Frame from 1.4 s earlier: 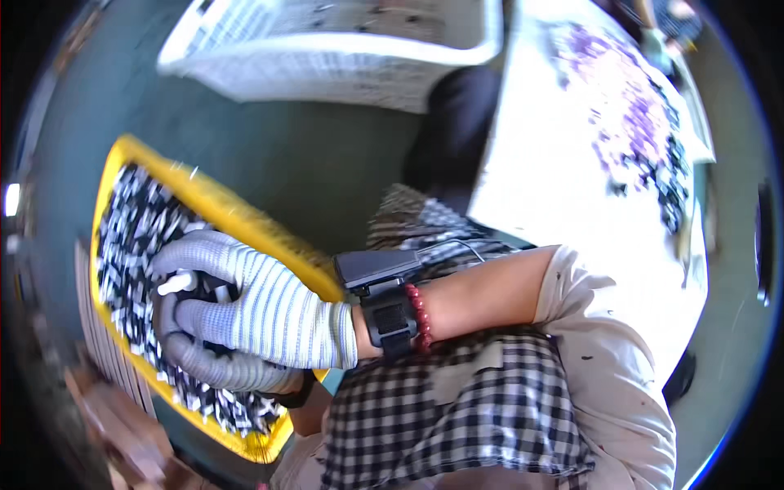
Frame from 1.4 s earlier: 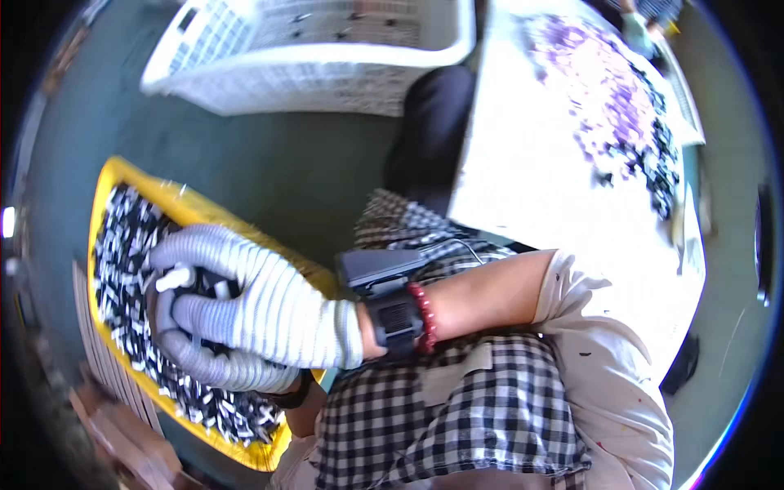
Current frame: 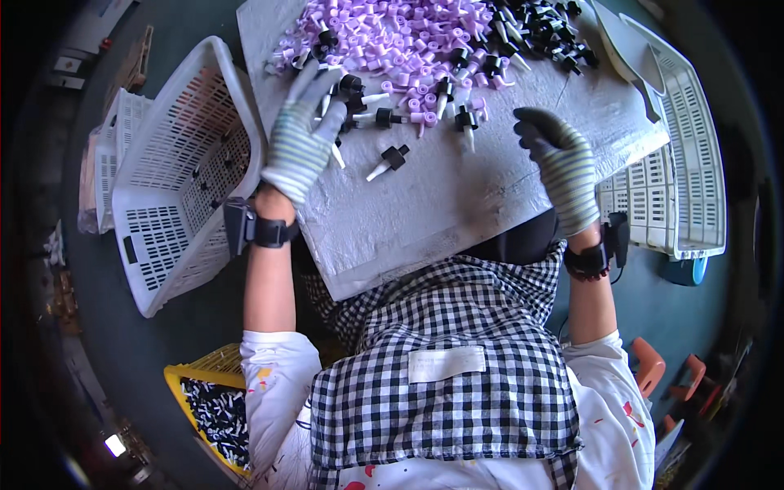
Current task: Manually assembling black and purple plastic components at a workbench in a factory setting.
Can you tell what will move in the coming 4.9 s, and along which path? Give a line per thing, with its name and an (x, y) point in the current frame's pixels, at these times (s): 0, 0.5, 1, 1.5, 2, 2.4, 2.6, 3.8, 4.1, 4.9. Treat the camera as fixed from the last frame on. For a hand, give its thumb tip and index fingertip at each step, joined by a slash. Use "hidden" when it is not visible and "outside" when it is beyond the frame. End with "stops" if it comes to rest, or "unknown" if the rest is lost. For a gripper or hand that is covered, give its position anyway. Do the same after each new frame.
handful of black pump parts with white stems: (345, 100) (335, 86) stops
small bunch of purple nozzle caps: (431, 104) (431, 104) (431, 104) (431, 104) (492, 86) (545, 92) (498, 98) (504, 89) stops
black pump part with white stem: hidden hidden hidden (444, 172) hidden hidden hidden (412, 180) (412, 181) (443, 180)
purple nozzle cap: hidden hidden hidden hidden hidden hidden hidden (485, 138) (475, 154) hidden
left hand: (336, 101)/(331, 67) (407, 165)/(414, 140) (427, 102)/(437, 78) (379, 144)/(385, 123) (424, 182)/(420, 169) (408, 147)/(403, 139) (430, 137)/(422, 124) (411, 195)/(411, 165) (417, 197)/(403, 167) (464, 181)/(450, 147)
right hand: (521, 128)/(516, 112) (493, 147)/(497, 121) (475, 174)/(470, 150) (488, 111)/(483, 89) (384, 92)/(386, 75) (474, 114)/(470, 102) (508, 95)/(502, 76) (487, 146)/(487, 131) (478, 162)/(470, 145) (465, 168)/(449, 158)

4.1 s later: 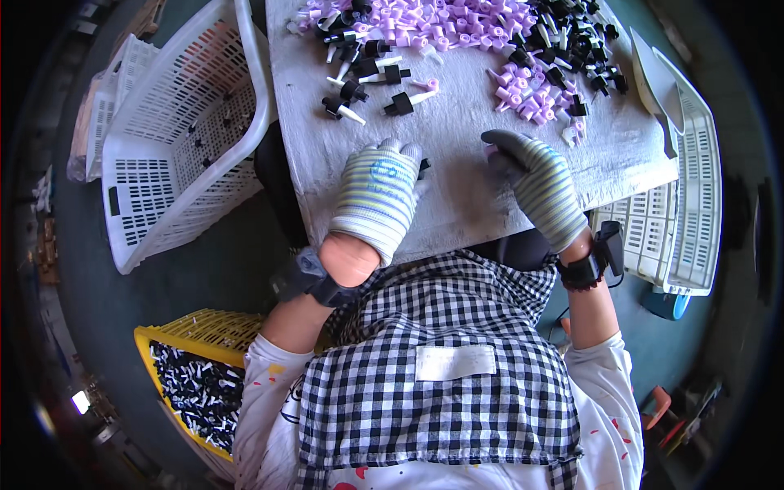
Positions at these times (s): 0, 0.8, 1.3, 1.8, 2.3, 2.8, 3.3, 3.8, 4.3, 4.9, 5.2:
black pump part with white stem: (423, 167) (456, 171) (440, 161) (422, 150) (404, 139) hidden hidden hidden hidden hidden hidden
black pump part with white stem: (402, 104) (402, 104) (402, 104) (402, 104) (402, 104) (402, 104) (393, 133) (407, 150) (438, 161) (440, 158) (428, 152)
purple nozzle cap: (492, 151) hidden hidden hidden (424, 126) hidden hidden hidden hidden hidden hidden
purple nozzle cap: (429, 86) (429, 86) (429, 86) (429, 86) (429, 86) (429, 86) hidden hidden hidden (453, 148) (427, 141)
left hand: (425, 184)/(415, 151) (478, 176)/(469, 139) (470, 176)/(459, 154) (480, 167)/(471, 144) (418, 143)/(404, 120) (370, 118)/(355, 88) (409, 142)/(401, 131) (406, 165)/(399, 131) (439, 176)/(440, 138) (452, 170)/(449, 137) (448, 166)/(443, 135)
right hand: (494, 160)/(489, 141) (483, 163)/(469, 149) (402, 105)/(423, 128) (435, 95)/(442, 113) (530, 110)/(489, 117) (448, 101)/(433, 81) (459, 125)/(451, 118) (452, 151)/(458, 141) (482, 152)/(477, 137) (465, 155)/(458, 138) (444, 151)/(446, 135)

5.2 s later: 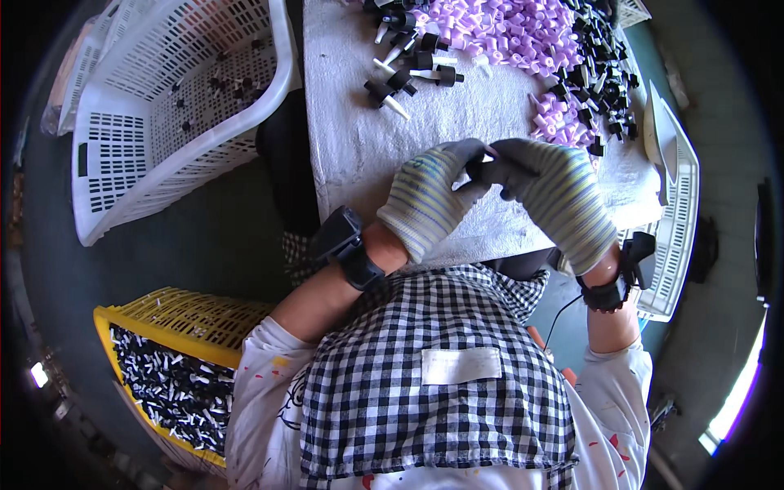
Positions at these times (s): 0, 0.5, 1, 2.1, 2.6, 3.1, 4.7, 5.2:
black pump part with white stem: (477, 165) (462, 157) (446, 148) hidden hidden hidden hidden hidden
black pump part with white stem: (381, 92) (381, 92) (381, 92) (380, 90) (484, 169) (492, 178) (393, 128) hidden
purple nozzle cap: (488, 158) (478, 151) (469, 144) hidden hidden hidden hidden hidden
purple nozzle cap: hidden hidden hidden hidden (517, 169) hidden (414, 114) hidden
purple nozzle cap: hidden hidden hidden (528, 123) (528, 123) (528, 123) (528, 123) (520, 139)
left hand: (485, 182)/(488, 151) (489, 196)/(487, 169) (448, 162)/(448, 142) (397, 104)/(378, 81) (488, 183)/(496, 156) (493, 189)/(492, 159) (404, 137)/(396, 108) (374, 105)/(352, 74)
right hand: (494, 169)/(492, 151) (431, 103)/(452, 144) (494, 73)/(475, 78) (507, 148)/(509, 138) (518, 175)/(513, 154) (501, 186)/(497, 167) (565, 130)/(531, 125) (507, 114)/(512, 112)

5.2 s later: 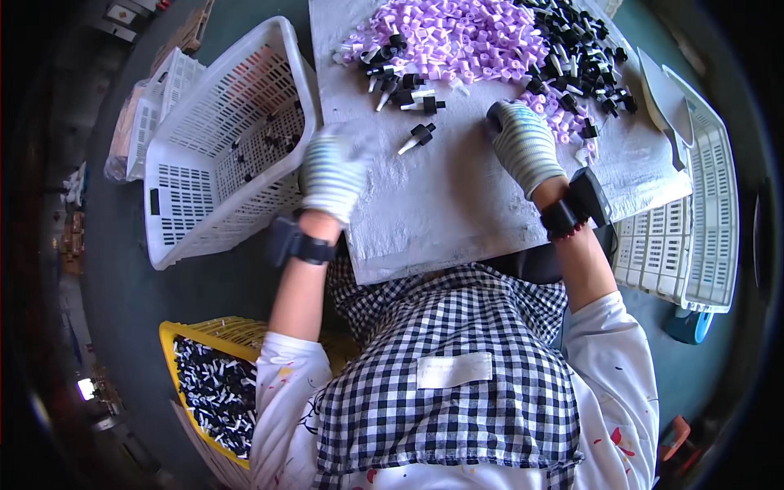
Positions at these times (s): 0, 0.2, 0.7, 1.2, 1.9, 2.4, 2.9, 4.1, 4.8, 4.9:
black pump part with white stem: (420, 135) (420, 137) (449, 165) (445, 178) (410, 165) (385, 157) (258, 141) hidden hidden hidden
black pump part with white stem: (429, 105) (429, 105) (429, 105) (429, 105) (429, 105) (429, 105) (429, 105) (474, 160) (489, 174) (489, 171)
purple nozzle cap: (481, 138) (479, 145) (472, 161) hidden hidden (403, 155) (267, 133) hidden hidden hidden
left hand: (374, 145)/(353, 124) (429, 149)/(415, 124) (471, 185)/(464, 158) (475, 188)/(470, 175) (482, 186)/(476, 164) (402, 174)/(385, 151) (262, 150)/(257, 139) (478, 165)/(476, 144) (501, 174)/(487, 164) (501, 175)/(486, 166)
right hand: (489, 124)/(497, 121) (485, 141)/(489, 130) (476, 169)/(468, 153) (405, 131)/(427, 144) (443, 101)/(439, 137) (534, 105)/(492, 122) (528, 121)/(524, 104) (524, 158)/(518, 142) (510, 156)/(505, 142) (508, 155)/(502, 141)

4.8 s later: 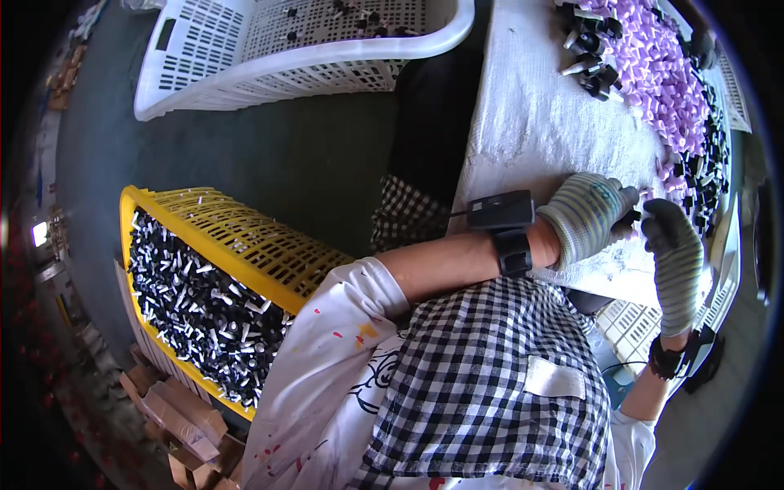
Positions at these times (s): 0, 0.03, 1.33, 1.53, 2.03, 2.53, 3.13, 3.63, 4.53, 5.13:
black pump part with white stem: (626, 219) (626, 216) hidden hidden (621, 217) (436, 18) hidden hidden hidden hidden
black pump part with white stem: (595, 86) (595, 86) (595, 86) (595, 86) (595, 86) (595, 86) (613, 128) (625, 166) (629, 212) (613, 212)
purple nozzle cap: (639, 220) (639, 218) hidden hidden hidden (428, 11) hidden hidden hidden hidden
purple nozzle cap: hidden hidden hidden hidden hidden hidden hidden hidden (642, 219) (619, 202)
left hand: (627, 221)/(617, 199) (625, 220)/(613, 199) (610, 229)/(612, 212) (608, 235)/(611, 217) (603, 225)/(613, 196) (438, 29)/(414, 1) (578, 81)/(576, 69) (623, 174)/(624, 149) (610, 220)/(633, 192) (612, 227)/(623, 201)
right hand: (643, 214)/(643, 196) (643, 212)/(642, 194) (595, 136)/(585, 171) (605, 134)/(588, 174) (694, 197)/(657, 172) (609, 212)/(614, 201) (612, 240)/(617, 230) (625, 239)/(628, 223) (642, 229)/(643, 205) (626, 231)/(627, 211)

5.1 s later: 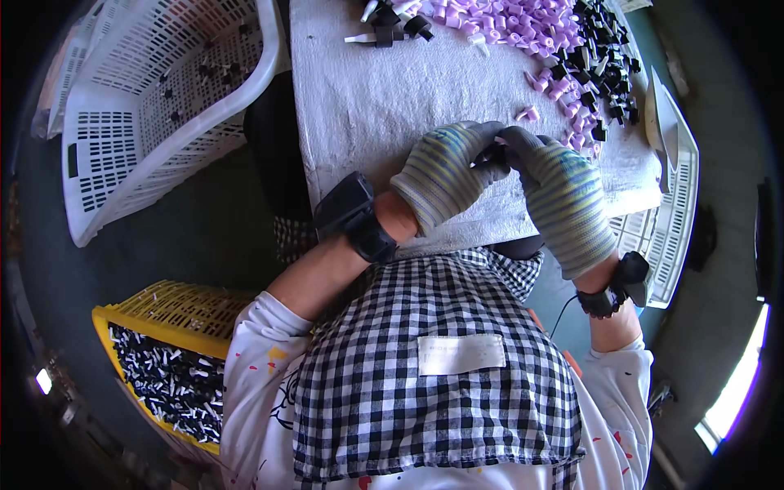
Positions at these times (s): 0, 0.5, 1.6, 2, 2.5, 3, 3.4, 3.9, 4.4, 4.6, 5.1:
black pump part with white stem: (492, 156) hidden (211, 78) hidden hidden hidden hidden hidden hidden hidden hidden
black pump part with white stem: (382, 37) (382, 37) (382, 37) (420, 68) (469, 119) (456, 128) (447, 122) (434, 115) (422, 108) (260, 67) hidden
purple nozzle cap: (501, 142) hidden (222, 64) hidden hidden hidden hidden hidden hidden hidden hidden
purple nozzle cap: (528, 114) hidden hidden hidden (494, 110) (468, 119) (460, 111) (449, 101) (438, 91) (267, 47) hidden
left hand: (505, 171)/(508, 138) (490, 171)/(486, 164) (233, 74)/(217, 56) (393, 54)/(399, 24) (488, 127)/(478, 102) (484, 135)/(474, 106) (485, 153)/(473, 140) (504, 142)/(490, 117) (433, 118)/(412, 83) (286, 65)/(262, 51) (402, 25)/(422, 13)
right hand: (522, 167)/(514, 146) (423, 83)/(453, 124) (514, 112)/(515, 99) (515, 122)/(513, 107) (499, 116)/(491, 91) (479, 96)/(467, 75) (398, 64)/(431, 111) (465, 35)/(445, 75) (522, 105)/(501, 94) (529, 94)/(527, 73) (516, 89)/(513, 74)

